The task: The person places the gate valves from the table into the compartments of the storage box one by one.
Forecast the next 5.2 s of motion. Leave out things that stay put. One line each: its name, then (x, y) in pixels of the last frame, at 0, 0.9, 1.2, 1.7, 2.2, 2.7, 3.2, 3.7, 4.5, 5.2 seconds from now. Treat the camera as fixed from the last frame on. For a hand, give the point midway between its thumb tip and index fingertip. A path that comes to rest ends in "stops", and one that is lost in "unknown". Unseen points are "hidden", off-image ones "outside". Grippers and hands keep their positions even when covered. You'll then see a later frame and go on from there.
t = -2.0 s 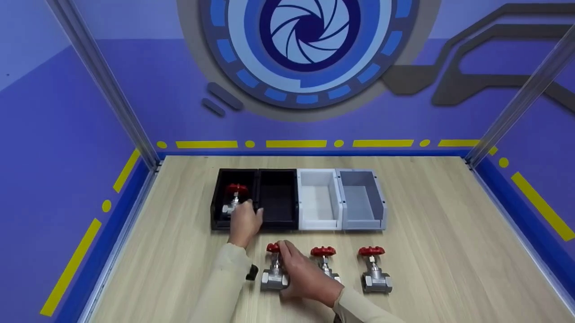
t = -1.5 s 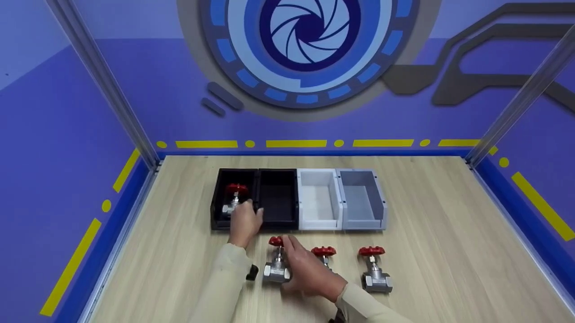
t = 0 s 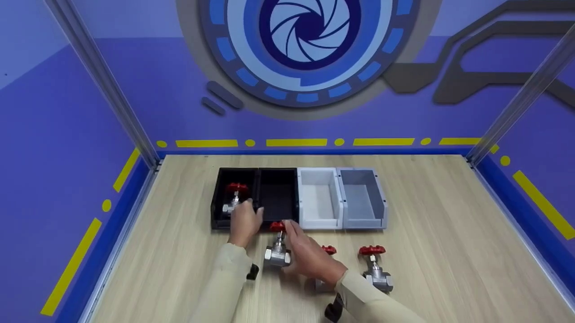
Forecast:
silver gate valve with red handwheel: (278, 247) (277, 239) (276, 236) (275, 231) (275, 227) (275, 224) (275, 220) (274, 216) (274, 212) (274, 207)
right hand: (286, 247) (285, 239) (284, 236) (283, 232) (283, 227) (283, 224) (283, 220) (282, 217) (282, 213) (283, 207)

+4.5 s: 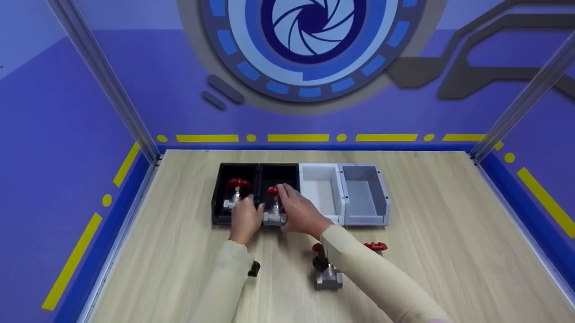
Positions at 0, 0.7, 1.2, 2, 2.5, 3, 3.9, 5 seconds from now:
silver gate valve with red handwheel: (275, 208) (275, 203) (276, 200) (276, 195) stops
right hand: (283, 209) (284, 203) (285, 200) (285, 195) stops

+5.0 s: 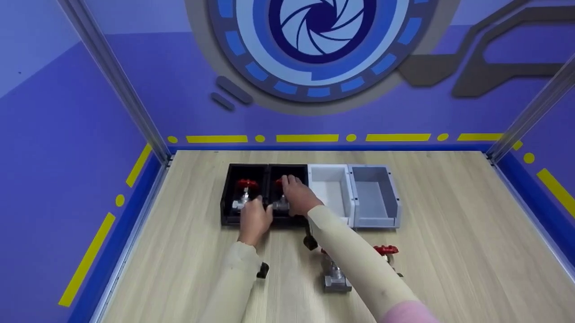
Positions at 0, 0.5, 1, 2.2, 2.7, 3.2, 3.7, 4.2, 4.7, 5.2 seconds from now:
right hand: (290, 197) (291, 195) (291, 194) (290, 195) (288, 195) (289, 192) (294, 196) (303, 202) (308, 203) (309, 203)

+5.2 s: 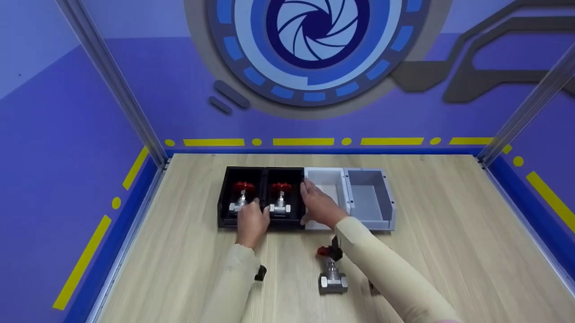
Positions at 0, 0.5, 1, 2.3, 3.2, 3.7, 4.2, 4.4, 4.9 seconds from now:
left hand: (269, 210) (269, 210) (269, 210) (268, 209) (269, 210) (267, 202) (270, 195) (277, 196) (286, 198)
right hand: (305, 205) (304, 204) (305, 204) (321, 207) (330, 213) (334, 222) (337, 231) (337, 234) (336, 245)

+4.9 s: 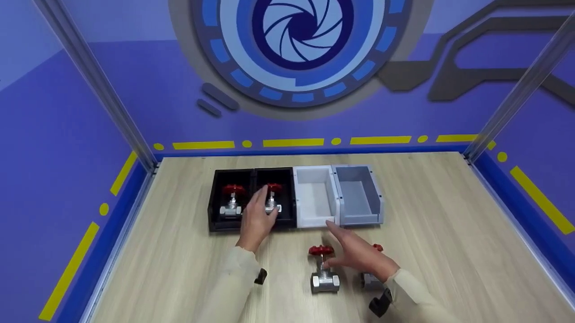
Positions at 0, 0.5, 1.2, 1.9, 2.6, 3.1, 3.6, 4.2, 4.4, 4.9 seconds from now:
left hand: (276, 199) (284, 200) (292, 203) (298, 205) (302, 205) stops
right hand: (327, 244) (327, 253) (325, 262) (327, 268) stops

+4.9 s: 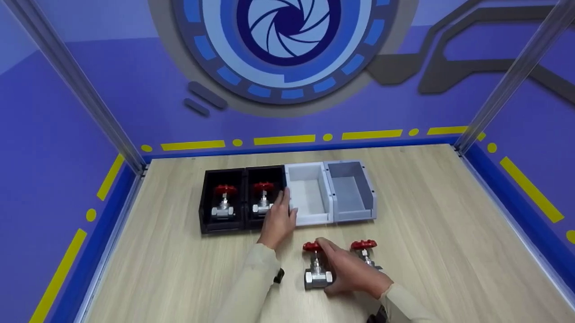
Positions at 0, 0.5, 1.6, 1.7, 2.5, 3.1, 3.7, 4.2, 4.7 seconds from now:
silver gate valve with red handwheel: (316, 266) (317, 263) (319, 251) (319, 250) (319, 240) (319, 232) (317, 227) (316, 223) (314, 219)
right hand: (324, 266) (324, 262) (327, 251) (327, 248) (326, 239) (326, 232) (326, 227) (324, 223) (323, 219)

